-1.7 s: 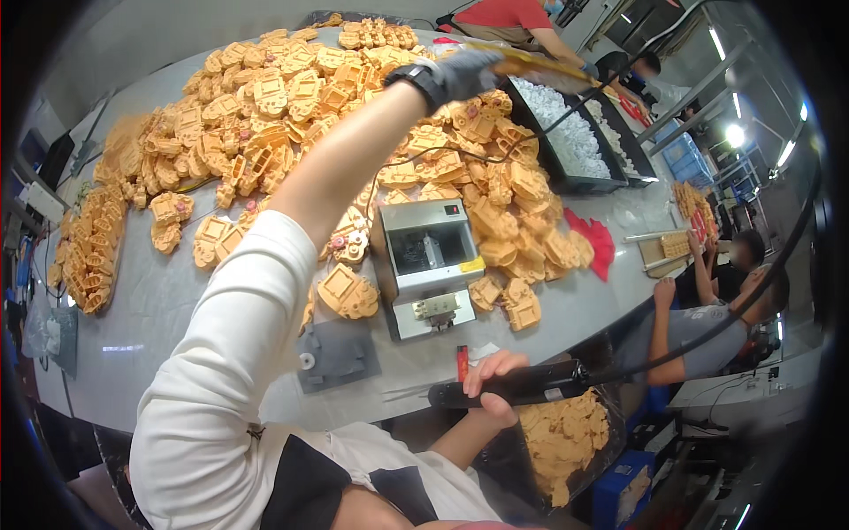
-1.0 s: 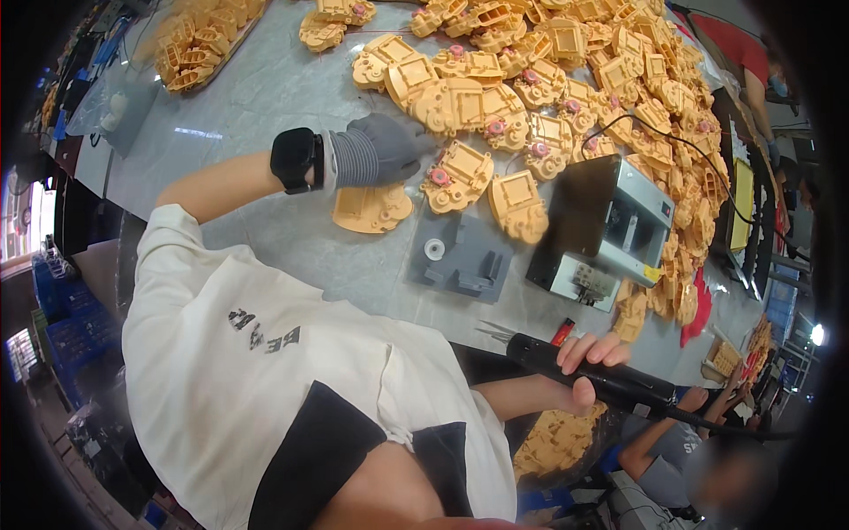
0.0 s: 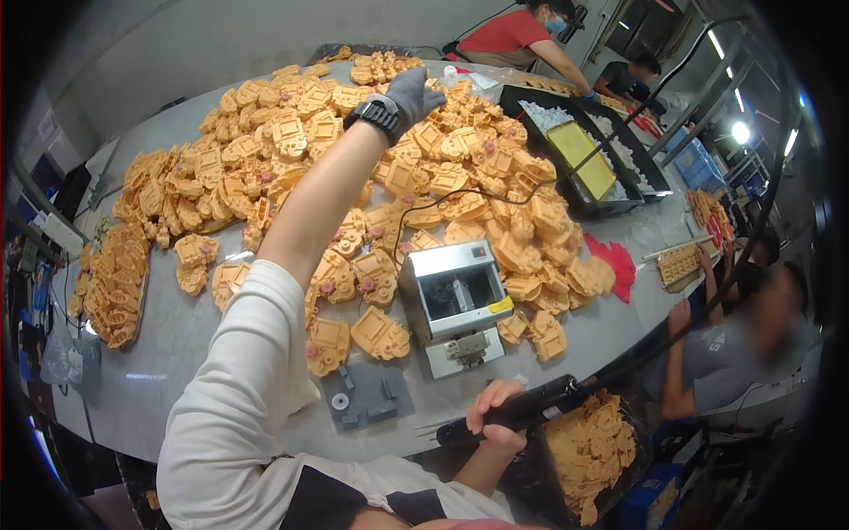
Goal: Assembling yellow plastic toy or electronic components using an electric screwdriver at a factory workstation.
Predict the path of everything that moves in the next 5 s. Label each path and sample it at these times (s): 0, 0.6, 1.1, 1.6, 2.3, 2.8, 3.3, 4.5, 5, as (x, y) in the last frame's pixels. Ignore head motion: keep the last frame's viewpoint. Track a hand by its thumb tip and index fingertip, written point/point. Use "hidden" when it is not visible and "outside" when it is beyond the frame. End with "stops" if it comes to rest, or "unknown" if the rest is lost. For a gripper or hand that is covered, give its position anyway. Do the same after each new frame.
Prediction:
black electric screwdriver: (511, 412) (501, 423) (473, 426) (465, 419) (416, 396) (419, 410) (404, 407) (438, 383) (431, 385)
yellow plastic housing: (281, 395) (281, 395) (281, 395) (281, 395) (205, 383) (137, 360) stops
yellow housing with pink gear: (328, 346) (328, 346) (328, 346) (245, 370) (120, 347) stops
yellow plastic housing: (379, 333) (379, 333) (340, 340) (300, 347) (203, 391) stops
yellow plastic housing: (288, 300) (288, 300) (288, 300) (231, 309) (131, 324) stops
yellow housing with pink gear: (333, 277) (340, 277) (276, 294) (276, 294) (276, 294) (276, 294) (205, 324) (155, 351) (155, 351)
yellow housing with pink gear: (375, 274) (375, 274) (375, 274) (375, 274) (375, 274) (366, 271) (355, 268) (351, 293) (351, 293)
left hand: (438, 84)/(427, 94) (344, 324)/(345, 275) (404, 356)/(408, 320) (323, 346)/(319, 326) (243, 405)/(215, 374) (391, 280)/(388, 245) (272, 303)/(268, 299) (359, 213)/(353, 189) (336, 202)/(327, 161)
right hand: (492, 434)/(504, 403) (484, 442)/(497, 411) (467, 441)/(475, 408) (460, 431)/(471, 399) (412, 411)/(419, 375) (410, 427)/(423, 392) (390, 425)/(397, 392) (417, 401)/(428, 369) (417, 407)/(428, 373)

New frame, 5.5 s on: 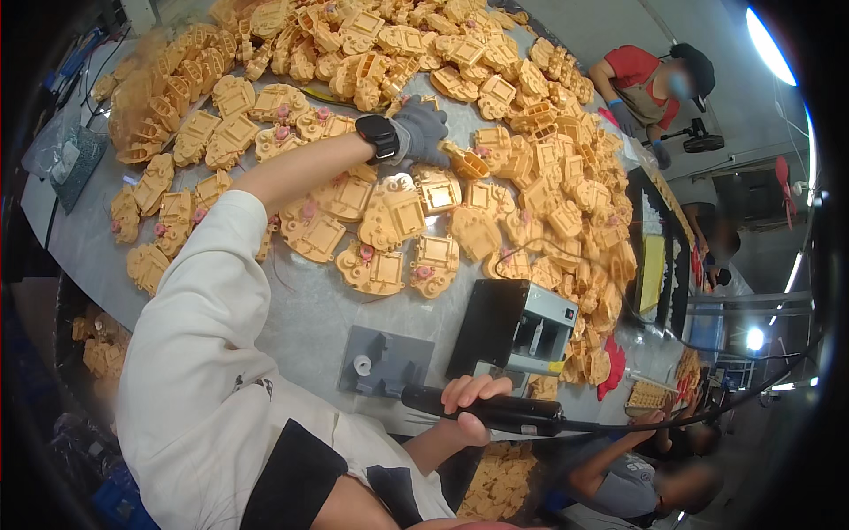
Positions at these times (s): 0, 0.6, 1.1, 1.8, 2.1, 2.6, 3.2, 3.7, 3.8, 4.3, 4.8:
black electric screwdriver: (483, 408) (480, 408) (480, 403) (428, 376) (435, 376) (444, 383) (442, 377) (459, 378) (455, 373) (429, 376) (427, 370)
black bin of yellow parts: (101, 355) (101, 355) (101, 355) (101, 355) (101, 355) (101, 355) (101, 355) (101, 355) (101, 355) (101, 355) (131, 411)
yellow plastic housing: (241, 322) (241, 322) (241, 322) (241, 322) (241, 322) (241, 322) (241, 322) (241, 322) (241, 322) (206, 344) (186, 303)
left hand: (445, 163)/(432, 137) (409, 135)/(392, 126) (474, 231)/(495, 184) (464, 208)/(489, 167) (440, 180)/(462, 147) (391, 156)/(418, 128) (338, 130)/(351, 89) (112, 274)/(100, 249) (110, 337)/(97, 320) (244, 350)/(182, 319) (205, 406)/(192, 397)
right hand: (465, 415)/(489, 392) (460, 418)/(486, 394) (457, 413)/(482, 387) (405, 378)/(435, 351) (418, 373)/(445, 348) (427, 379)/(455, 352) (423, 370)/(448, 345) (467, 371)/(485, 351) (463, 365)/(481, 344) (435, 364)/(453, 344) (429, 355)/(446, 331)

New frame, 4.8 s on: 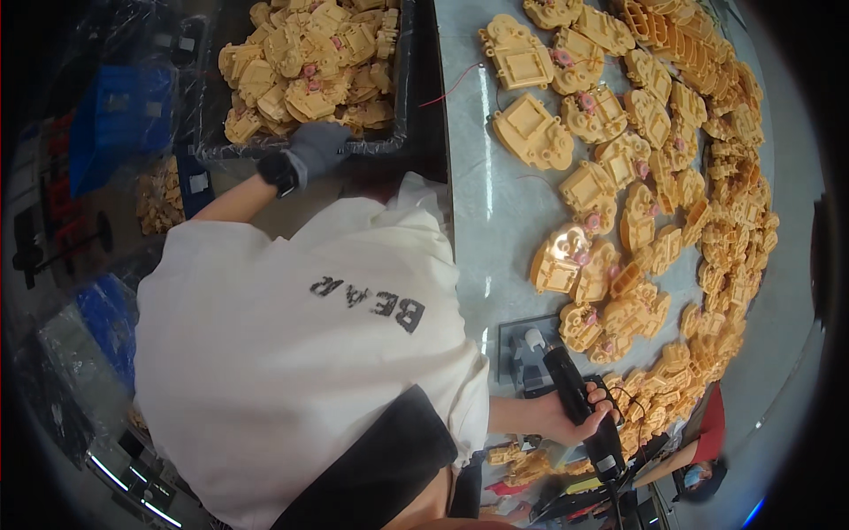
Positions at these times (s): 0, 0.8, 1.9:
black electric screwdriver: (581, 411) (597, 395) (549, 523)
black bin of yellow parts: (308, 73) (318, 68) (377, 35)
left hand: (344, 155)/(344, 134) (384, 143)/(413, 127) (519, 64)/(518, 8)
right hand: (603, 412)/(617, 411) (613, 393)/(628, 387) outside

